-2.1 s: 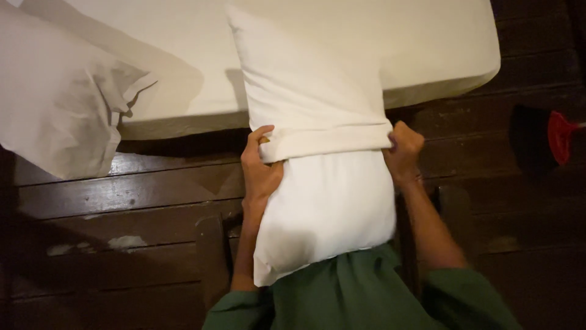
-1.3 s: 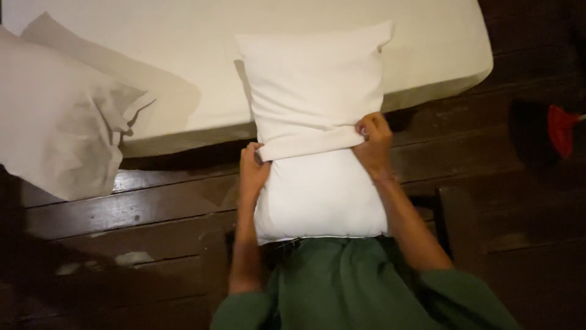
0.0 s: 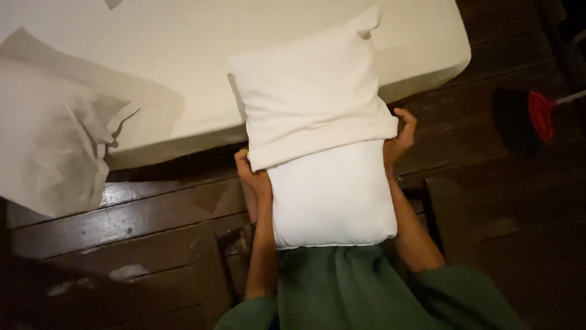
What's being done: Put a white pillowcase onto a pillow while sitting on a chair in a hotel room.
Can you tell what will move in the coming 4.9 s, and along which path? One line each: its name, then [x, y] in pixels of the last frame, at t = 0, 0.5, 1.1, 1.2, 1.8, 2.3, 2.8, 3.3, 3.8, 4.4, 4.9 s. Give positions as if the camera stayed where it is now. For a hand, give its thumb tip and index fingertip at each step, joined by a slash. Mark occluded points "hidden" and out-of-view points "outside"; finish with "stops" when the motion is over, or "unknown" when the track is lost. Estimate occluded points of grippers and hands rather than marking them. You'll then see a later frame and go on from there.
white pillowcase: [311, 94] [283, 93] [282, 90] [283, 92] [289, 108] [291, 109] [291, 112] [295, 98] [335, 63] [307, 70] [297, 73]
white pillow: [330, 194] [316, 187] [313, 188] [316, 193] [318, 206] [321, 215] [329, 209] [334, 195] [351, 187] [320, 190] [316, 180]
left hand: [261, 155]/[254, 155] [262, 166]/[252, 156] [265, 162]/[262, 153] [266, 166]/[264, 163] [267, 167]/[266, 178] [296, 187]/[294, 188] [300, 180]/[295, 172] [290, 168]/[282, 157] [304, 163]/[295, 131] [295, 152]/[287, 127] [276, 148]/[268, 125]
right hand: [384, 116]/[396, 111] [358, 134]/[354, 116] [359, 133]/[357, 119] [362, 135]/[363, 128] [365, 147]/[370, 149] [364, 148]/[366, 157] [359, 151]/[360, 142] [371, 113]/[371, 124] [361, 97]/[371, 107] [317, 137]/[321, 122] [361, 129]/[357, 109]

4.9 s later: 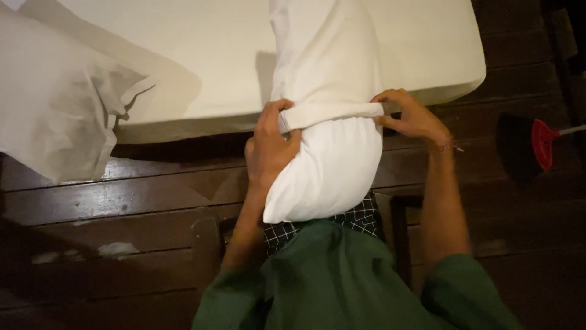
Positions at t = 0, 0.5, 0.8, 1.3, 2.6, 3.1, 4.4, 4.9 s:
white pillowcase: [325, 60] [318, 71] [308, 75] [304, 74] [310, 71] [310, 67] [312, 76] [322, 83]
white pillow: [330, 168] [320, 177] [311, 179] [309, 179] [325, 169] [321, 164] [335, 175] [333, 184]
left hand: [297, 129]/[292, 106] [287, 135]/[275, 127] [271, 143]/[261, 138] [273, 141]/[263, 134] [269, 152]/[262, 147] [262, 150]/[264, 137] [318, 149]/[316, 119] [321, 153]/[315, 144]
right hand: [378, 124]/[376, 104] [374, 122]/[385, 133] [366, 139]/[370, 134] [363, 144]/[363, 132] [381, 139]/[374, 118] [351, 115]/[347, 101] [381, 143]/[379, 135] [396, 147]/[401, 151]

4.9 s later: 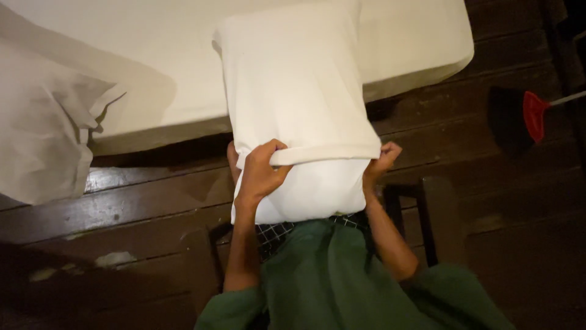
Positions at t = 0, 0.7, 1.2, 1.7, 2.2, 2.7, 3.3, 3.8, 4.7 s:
white pillowcase: [295, 84] [291, 85] [292, 91] [290, 100] [293, 100] [346, 84] [313, 71] [292, 61] [275, 75]
white pillow: [313, 189] [305, 188] [313, 193] [302, 200] [304, 198] [331, 187] [372, 165] [324, 160] [305, 182]
left hand: [294, 163]/[287, 154] [262, 169]/[255, 156] [271, 159]/[275, 168] [243, 174]/[241, 172] [233, 168]/[237, 176] [271, 164]/[262, 153] [305, 156]/[293, 125] [285, 150]/[259, 119] [266, 162]/[257, 150]
right hand: [379, 144]/[385, 147] [358, 160]/[356, 138] [370, 154]/[376, 156] [367, 158]/[371, 150] [372, 161]/[363, 151] [426, 120]/[439, 109] [306, 147]/[295, 127] [353, 116]/[334, 97] [331, 136]/[333, 128]

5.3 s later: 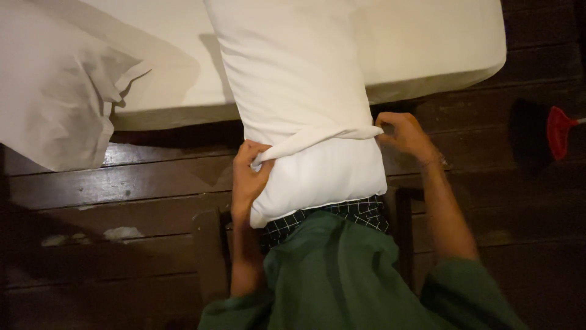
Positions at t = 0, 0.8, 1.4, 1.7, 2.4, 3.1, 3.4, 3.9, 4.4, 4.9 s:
white pillowcase: [295, 70] [289, 87] [291, 97] [291, 100] [292, 97] [319, 96] [406, 90] [393, 52] [361, 71] [348, 82]
white pillow: [322, 174] [317, 187] [318, 191] [321, 194] [331, 187] [340, 190] [368, 195] [367, 164] [324, 179] [321, 178]
left hand: [271, 159]/[274, 151] [264, 177]/[258, 170] [258, 174]/[268, 176] [268, 180]/[268, 175] [272, 179]/[271, 188] [273, 169]/[265, 148] [314, 157]/[311, 119] [347, 129]/[353, 116] [319, 162]/[316, 145] [305, 159]/[294, 166]
right hand: [377, 140]/[380, 132] [366, 151]/[364, 134] [373, 148]/[373, 165] [374, 156]/[380, 159] [376, 140]/[382, 124] [400, 141]/[371, 129] [419, 150]/[416, 132] [377, 115]/[373, 104] [330, 152]/[328, 130] [363, 158]/[369, 170]

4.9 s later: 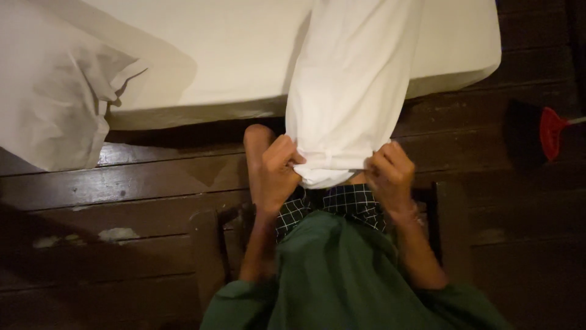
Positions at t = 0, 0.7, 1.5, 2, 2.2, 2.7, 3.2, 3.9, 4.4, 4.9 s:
white pillowcase: [353, 81] [328, 80] [308, 60] [309, 73] [310, 73] [308, 62] [307, 72] [307, 103] [311, 113] [319, 130]
white pillow: [324, 177] [315, 169] [320, 146] [323, 166] [325, 162] [322, 133] [321, 152] hidden hidden hidden
left hand: [309, 157]/[299, 165] [282, 161]/[284, 138] [247, 140]/[246, 147] [263, 178]/[258, 163] [263, 162]/[259, 168] [263, 150]/[254, 145] [248, 166]/[250, 172] [229, 181]/[220, 180] [249, 201]/[239, 199] [253, 204]/[246, 211]
right hand: [366, 158]/[372, 170] [371, 159]/[369, 144] [383, 100]/[392, 92] [380, 169]/[379, 140] [369, 151]/[381, 146] [386, 121]/[391, 114] [396, 142]/[399, 143] [404, 169]/[409, 169] [395, 192]/[404, 186] [407, 190]/[408, 186]

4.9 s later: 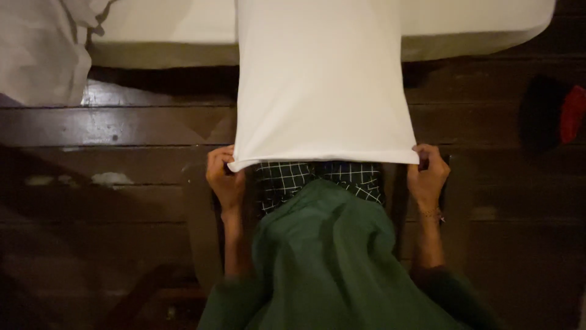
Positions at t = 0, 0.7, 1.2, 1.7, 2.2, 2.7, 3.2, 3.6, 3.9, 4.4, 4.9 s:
white pillowcase: [322, 78] [321, 95] [321, 100] [315, 103] [315, 103] [317, 102] stops
left hand: [242, 158]/[234, 166] [226, 163]/[230, 158] [233, 165]/[225, 155] [228, 158]/[225, 158] [225, 154]/[220, 157] [218, 154]/[245, 144] [218, 155]/[244, 145] [221, 158]/[246, 148] [254, 158]/[245, 148] [259, 156]/[241, 150] [258, 159]/[237, 153]
right hand: [414, 156]/[416, 152] [417, 154]/[416, 154] [409, 167]/[414, 151] [403, 164]/[406, 156] [292, 157]/[299, 149] [262, 152]/[262, 154] [267, 158]/[262, 157] [266, 159]/[261, 158] [264, 163]/[257, 160] [276, 163]/[271, 167] [264, 163]/[269, 155]

